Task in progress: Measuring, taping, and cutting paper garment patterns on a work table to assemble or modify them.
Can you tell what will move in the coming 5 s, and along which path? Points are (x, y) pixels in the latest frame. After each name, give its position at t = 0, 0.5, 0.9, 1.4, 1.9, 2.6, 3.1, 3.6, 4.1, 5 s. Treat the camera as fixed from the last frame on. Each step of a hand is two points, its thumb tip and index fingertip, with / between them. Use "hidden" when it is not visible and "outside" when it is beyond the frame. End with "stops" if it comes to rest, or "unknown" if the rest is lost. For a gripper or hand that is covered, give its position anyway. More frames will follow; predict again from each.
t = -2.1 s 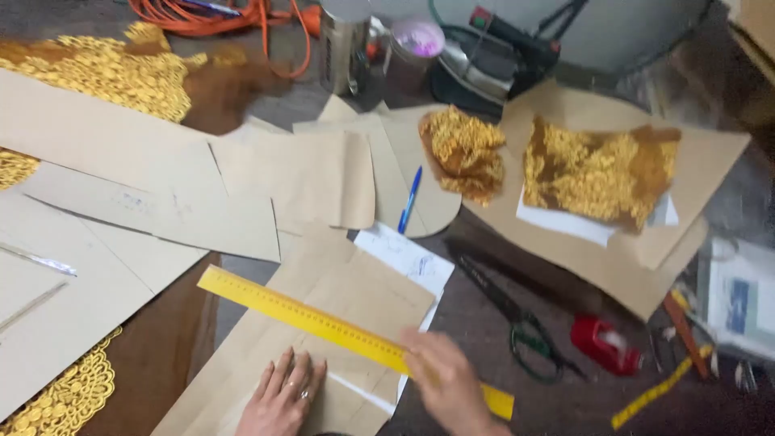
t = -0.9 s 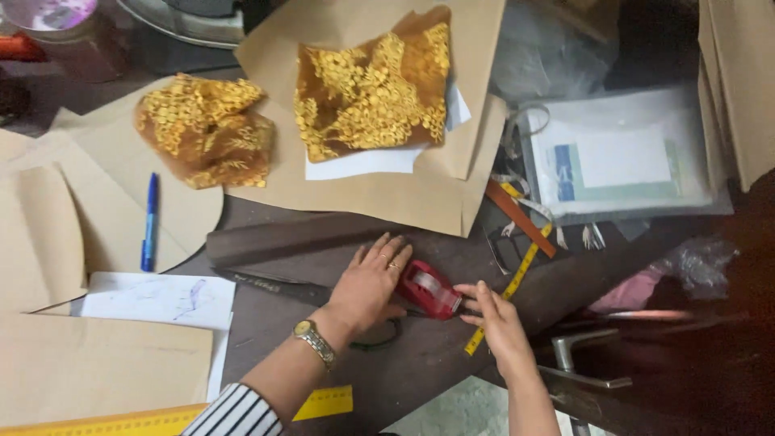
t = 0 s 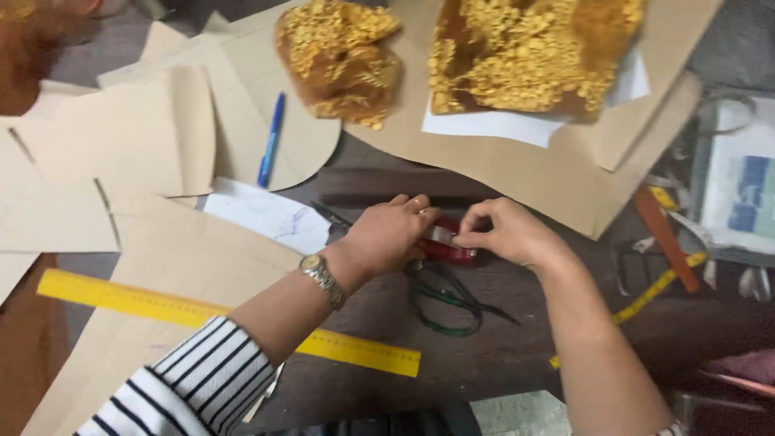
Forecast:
red tape dispenser: (443, 241) (443, 242) (449, 241) (426, 238) stops
strip of clear tape: hidden hidden (513, 254) (530, 253) (536, 245) (265, 339) (153, 404) (168, 409) (189, 367) (200, 358)
left hand: (417, 258)/(429, 219) (421, 259)/(420, 233) (430, 259)/(429, 227) (486, 238)/(480, 238) (493, 224)/(492, 224) (193, 348)/(187, 353) (77, 406)/(71, 403) (105, 395)/(97, 400) (131, 355)/(128, 354) (144, 347)/(145, 346)
right hand: (453, 244)/(461, 238) (460, 244)/(465, 241) (566, 268)/(566, 269) (557, 266)/(559, 259) (562, 257)/(566, 252) (334, 330)/(338, 329) (224, 409)/(242, 372) (235, 424)/(240, 419) (245, 384)/(266, 359) (254, 372)/(272, 354)

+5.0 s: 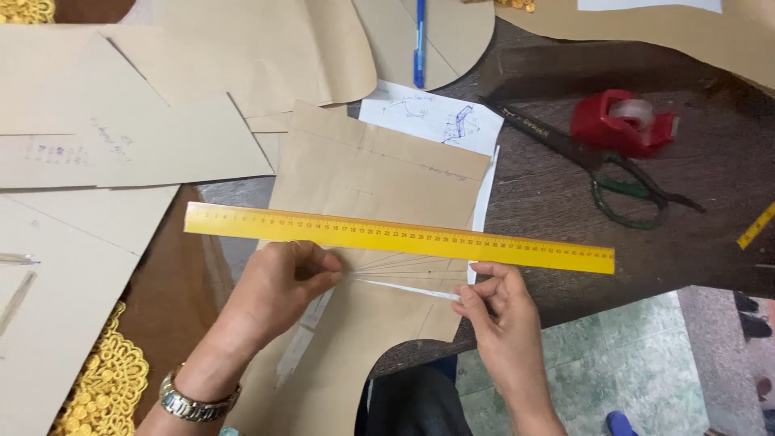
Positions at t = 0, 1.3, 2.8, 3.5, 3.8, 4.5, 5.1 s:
left hand: (339, 277)/(339, 277) (337, 276)/(339, 259) (334, 269)/(326, 278) (387, 324)/(368, 275) (418, 334)/(381, 273) (441, 356)/(403, 274) (465, 362)/(444, 277)
right hand: (463, 290)/(471, 272) (463, 293)/(473, 283) (460, 293)/(472, 285) (456, 294)/(469, 285) stops

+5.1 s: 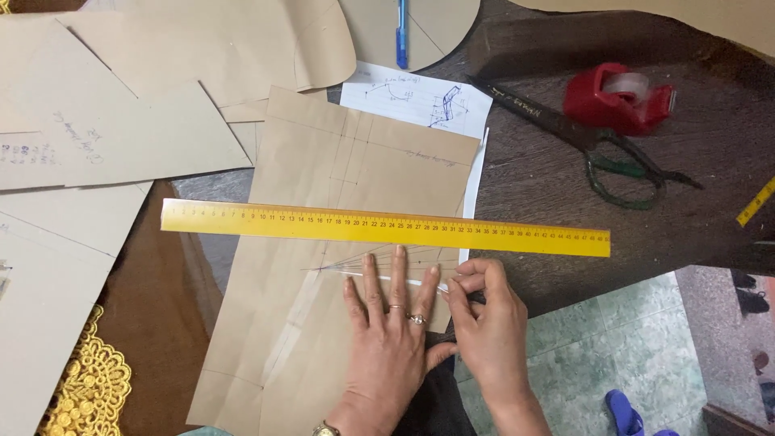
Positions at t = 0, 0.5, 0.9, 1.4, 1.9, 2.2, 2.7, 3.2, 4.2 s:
yellow ruler: (385, 228) (385, 228) (385, 228) (385, 228) (385, 228) (385, 228) (386, 229) outside outside
left hand: (461, 350)/(437, 265) (461, 355)/(440, 266) (464, 355)/(452, 269) (465, 362)/(475, 277) (405, 352)/(379, 269) (306, 290)/(286, 237) (242, 240)/(222, 233) (279, 245)/(237, 212) (472, 319)/(407, 255)
right hand: (452, 285)/(460, 275) (469, 281)/(472, 269) (522, 261)/(517, 259) (517, 288)/(510, 277) (410, 335)/(415, 279) (491, 280)/(504, 236) (494, 236)/(503, 228) outside (460, 184)/(462, 203)

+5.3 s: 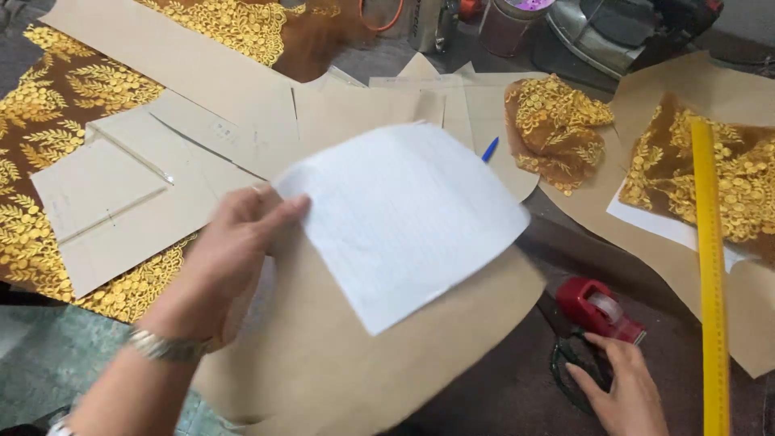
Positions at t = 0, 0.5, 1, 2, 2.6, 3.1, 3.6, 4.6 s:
large green-handled scissors: (567, 342) (566, 335) (570, 373) (471, 279) (417, 278) (396, 284) (435, 372) (393, 417)
brown paper bodice pattern: (357, 345) (351, 341) (335, 194) (320, 270) (305, 268) (293, 269) (283, 282) (273, 280)
white sheet with pen sketches: (400, 220) (387, 240) (735, 127) (392, 313) stops
strip of clear tape: hidden hidden (350, 277) (332, 311) (332, 311) hidden hidden hidden
left hand: (307, 196)/(322, 211) (320, 249)/(326, 240) (375, 415)/(416, 349) (318, 320)/(328, 304) (369, 278)/(359, 296) (361, 293)/(346, 305) (304, 309)/(316, 304) (248, 330)/(258, 312)
right hand: (573, 362)/(587, 336) (572, 380)/(588, 332) (556, 391)/(573, 349) (453, 295)/(465, 294) (392, 314)/(406, 297) (373, 321)/(389, 302) (412, 386)/(414, 395) outside

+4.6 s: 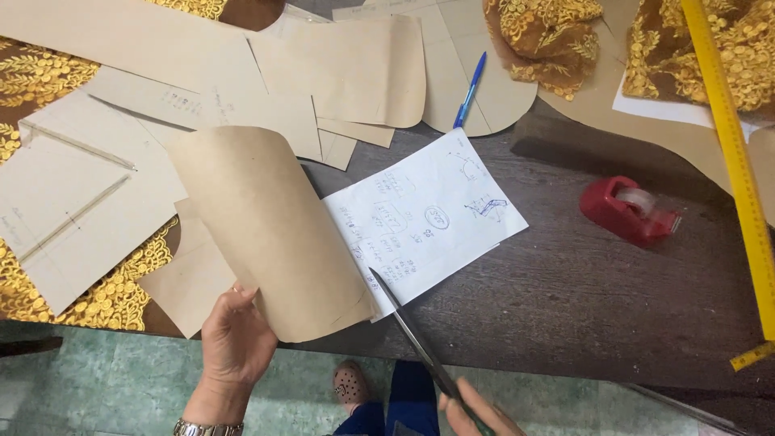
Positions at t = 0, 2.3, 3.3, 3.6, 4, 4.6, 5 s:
large green-handled scissors: (426, 357) hidden (367, 303) (394, 291) (638, 241) (559, 248) (580, 243)
brown paper bodice pattern: (269, 242) (259, 254) (265, 259) (270, 260) (306, 237) (328, 237) (333, 241)
left hand: (253, 292)/(259, 273) (231, 311)/(247, 281) (247, 319)/(260, 293) (244, 317)/(251, 315) (357, 341)/(357, 293) (329, 344)/(369, 274) (297, 222)/(296, 187)

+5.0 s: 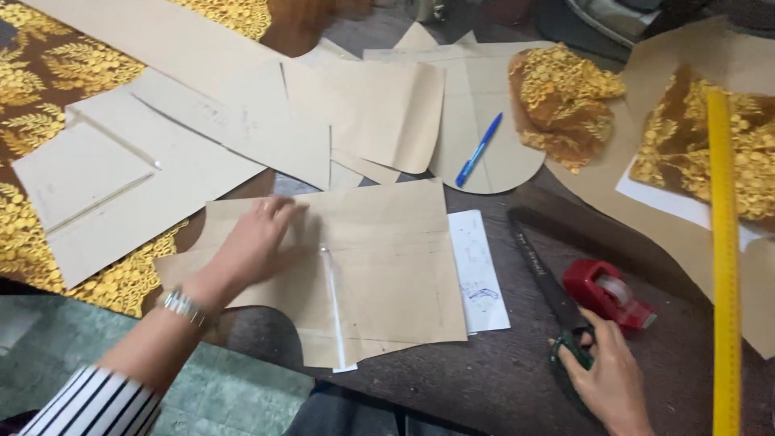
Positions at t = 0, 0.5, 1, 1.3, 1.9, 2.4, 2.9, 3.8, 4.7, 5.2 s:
large green-handled scissors: (566, 312) (566, 319) (566, 319) (566, 319) (566, 319) (561, 316) (564, 314) (566, 315) (570, 323) (493, 350)
brown paper bodice pattern: (329, 264) (327, 270) (258, 116) (351, 231) (364, 280) (364, 295) (369, 294) (376, 293) stops
white sheet with pen sketches: (477, 272) (477, 272) (473, 275) outside (749, 240) stops
left hand: (299, 240)/(304, 208) (303, 217)/(302, 214) (188, 116)/(182, 123) (276, 327)/(310, 314) (329, 304)/(346, 287) (340, 294)/(354, 282) (340, 255)/(339, 232) (346, 307)/(365, 292) (356, 297)/(365, 291) (358, 304)/(364, 302)
right hand: (561, 348)/(581, 310) (522, 322)/(543, 303) (560, 309)/(559, 304) outside (637, 343)/(636, 342) (579, 363)/(597, 337) (578, 356)/(596, 332) (582, 379)/(601, 330) (585, 381)/(602, 342) (496, 386)/(493, 366)

